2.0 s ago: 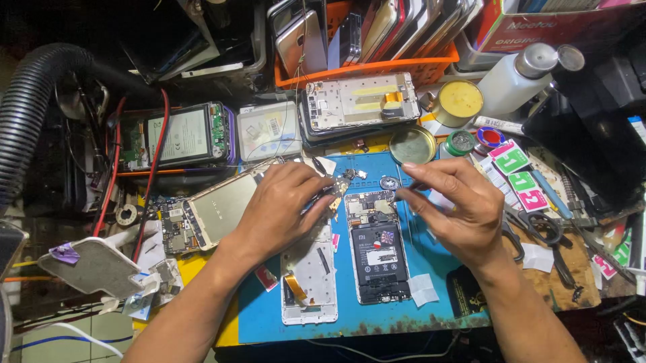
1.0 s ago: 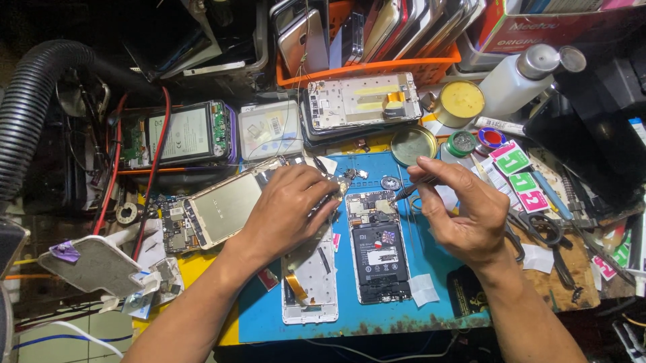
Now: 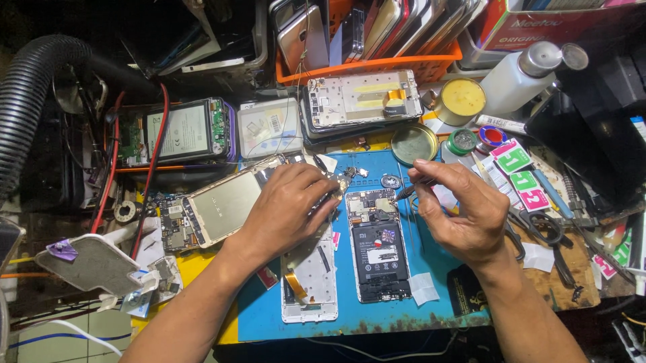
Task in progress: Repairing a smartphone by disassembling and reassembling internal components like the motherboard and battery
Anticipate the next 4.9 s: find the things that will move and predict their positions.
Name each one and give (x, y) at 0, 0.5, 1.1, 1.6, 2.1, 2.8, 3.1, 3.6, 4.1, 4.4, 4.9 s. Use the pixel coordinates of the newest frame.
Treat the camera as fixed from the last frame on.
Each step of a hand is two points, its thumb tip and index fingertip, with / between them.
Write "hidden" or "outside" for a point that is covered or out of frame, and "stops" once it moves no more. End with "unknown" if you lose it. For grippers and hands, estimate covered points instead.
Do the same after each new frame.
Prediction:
copper-brown precision screwdriver: (416, 188) (416, 189) (415, 189) (415, 189) (414, 187) (431, 173) (469, 168) (417, 189) stops
left hand: (334, 201)/(334, 188) (334, 201)/(334, 188) (333, 202)/(334, 187) (334, 201)/(334, 188) (333, 201)/(335, 188) (392, 188)/(393, 181) (392, 188)/(391, 175) (375, 270)/(355, 192) (371, 269)/(353, 191) stops
right hand: (419, 186)/(416, 164) (416, 190)/(418, 166) (414, 190)/(421, 166) (411, 192)/(411, 172) (416, 186)/(412, 164) (447, 172)/(454, 148) (489, 169)/(494, 135) (405, 188)/(398, 186) (405, 194)/(401, 191) stops

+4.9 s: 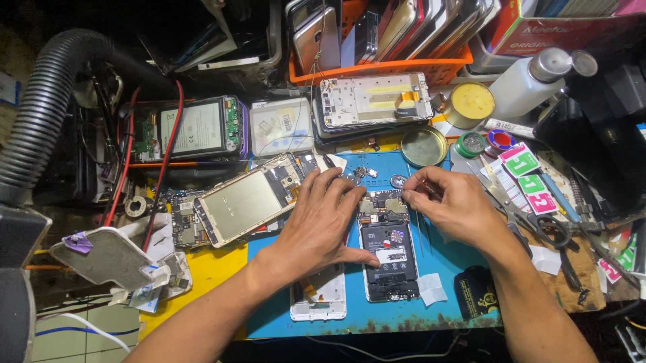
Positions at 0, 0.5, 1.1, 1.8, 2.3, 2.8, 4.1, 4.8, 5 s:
copper-brown precision screwdriver: (424, 189) (423, 196) (402, 244) (408, 190) (414, 208) (411, 201) (474, 182) stops
metal tweezers: (420, 226) (420, 226) (420, 226) (420, 226) hidden hidden (415, 185) (406, 170) (401, 174)
left hand: (379, 266)/(362, 192) (380, 264)/(360, 192) (356, 222)/(349, 204) (356, 220)/(349, 212) (355, 218)/(350, 210) (355, 216)/(350, 209) (356, 219)/(348, 206) (356, 218)/(353, 197) (357, 217)/(357, 192)
right hand: (411, 196)/(409, 191) (405, 203)/(405, 187) (387, 251)/(393, 231) (417, 169)/(405, 189) (388, 202)/(401, 206) (389, 197)/(401, 198) (404, 197)/(427, 194) (399, 178)/(396, 170) (388, 189)/(401, 171)

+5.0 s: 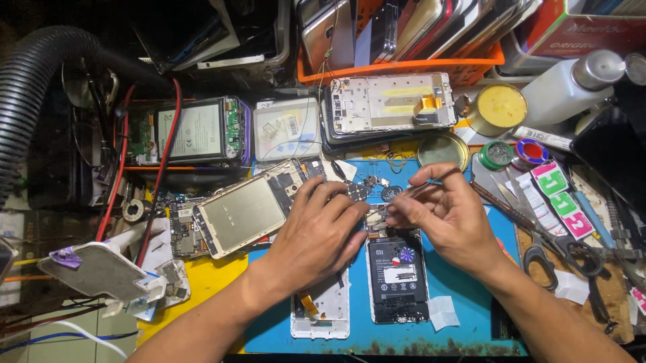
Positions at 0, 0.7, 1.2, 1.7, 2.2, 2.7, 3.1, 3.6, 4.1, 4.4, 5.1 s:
metal tweezers: (416, 194) (410, 194) (414, 193) (411, 195) (429, 185) (441, 190) (414, 234) (410, 237) (409, 238) (434, 193) (430, 203)
left hand: (364, 233)/(366, 206) (365, 233)/(365, 207) (365, 232)/(365, 208) (363, 232)/(365, 209) (364, 234)/(364, 208) (364, 234)/(352, 219) (357, 227)/(356, 218) (358, 227)/(357, 217) (357, 228)/(357, 218) (366, 236)/(365, 217) (377, 249)/(370, 204)
right hand: (400, 204)/(415, 184) (399, 213)/(406, 198) (405, 212)/(415, 193) (400, 212)/(408, 200) (420, 199)/(423, 186) (437, 190)/(420, 189) (395, 225)/(397, 223) (392, 228)/(392, 227) (390, 228)/(391, 226) (437, 185)/(421, 183) (415, 213)/(417, 206)

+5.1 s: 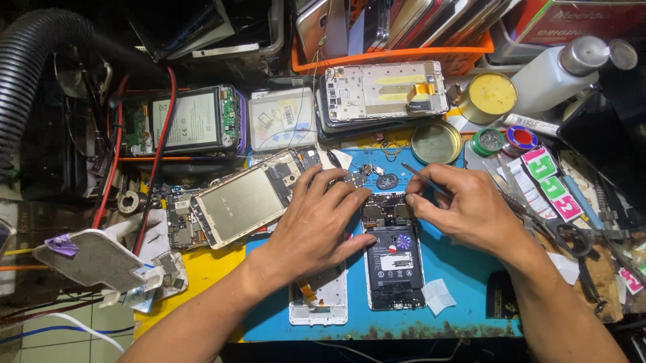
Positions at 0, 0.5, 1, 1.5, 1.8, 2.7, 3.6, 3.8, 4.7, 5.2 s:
metal tweezers: (426, 180) (408, 220) (367, 240) (366, 245) (404, 226) (413, 215) (455, 222) (455, 227) (441, 221) (439, 222)
phone motherboard: (388, 210) (388, 210) (388, 210) (388, 210) (388, 210) (391, 213) (397, 220) stops
left hand: (374, 236)/(367, 193) (370, 208)/(364, 195) (360, 204)/(363, 197) (361, 202)/(364, 197) (366, 207)/(364, 195) (371, 205)/(367, 198) (384, 218)/(377, 208) (382, 225)/(377, 209) (376, 216)/(376, 206) (379, 220)/(379, 209)
right hand: (411, 201)/(412, 193) (402, 225)/(396, 210) (376, 226)/(381, 222) (376, 228)/(379, 224) (396, 216)/(395, 209) (409, 224)/(412, 222) (436, 232)/(430, 223) (436, 236)/(431, 226) (417, 231)/(425, 232) (417, 231)/(425, 237)

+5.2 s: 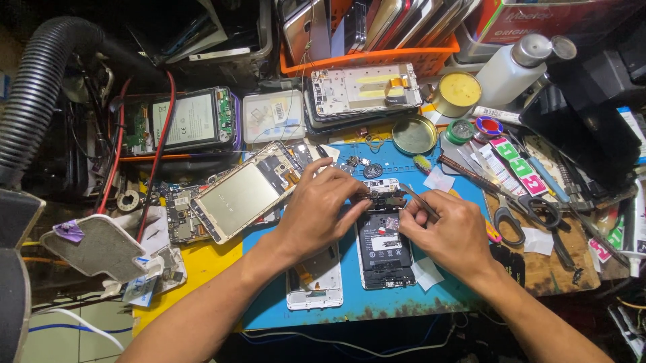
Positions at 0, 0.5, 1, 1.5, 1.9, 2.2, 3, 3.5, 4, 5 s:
metal tweezers: (423, 203) (420, 201) (419, 205) (483, 199) (449, 212) (441, 206) (424, 210) (424, 209) (424, 210) (431, 214)
left hand: (367, 202)/(367, 192) (366, 199)/(364, 191) (366, 201)/(364, 190) (365, 200)/(363, 183) (364, 198)/(365, 176) (366, 197)/(367, 177) stops
right hand: (403, 213)/(411, 218) (404, 210)/(412, 216) (406, 211)/(412, 216) (468, 194)/(457, 181) (454, 289)/(440, 194) (456, 225)/(452, 185) (429, 213)/(426, 209) (422, 210)/(407, 204) (421, 212)/(405, 205) (419, 209)/(411, 202)

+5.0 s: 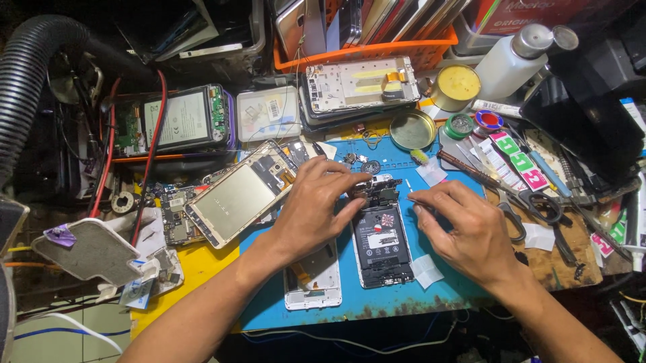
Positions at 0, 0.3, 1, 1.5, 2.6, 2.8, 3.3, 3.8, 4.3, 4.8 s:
metal tweezers: (429, 210) (406, 239) (402, 253) (420, 220) hidden hidden hidden (405, 214) (407, 190) (408, 167)
phone motherboard: (376, 193) (377, 196) (378, 199) (376, 191) (376, 192) (376, 197) (375, 201) (376, 212) (349, 181) (319, 177)
left hand: (363, 198)/(368, 173) (364, 206)/(370, 183) (362, 206)/(361, 197) (363, 200)/(364, 187) (366, 202)/(363, 193) (367, 208)/(364, 200) (372, 212)/(376, 197) (369, 216)/(370, 216) (339, 192)/(346, 174) (306, 181)/(311, 155)
right hand: (417, 206)/(408, 198) (386, 226)/(387, 213) (385, 229)/(379, 219) (404, 220)/(399, 211) (388, 223)/(386, 211) (392, 225)/(388, 213) (391, 226)/(388, 212) (392, 231)/(403, 228) (396, 229)/(388, 211) (418, 176)/(410, 162)

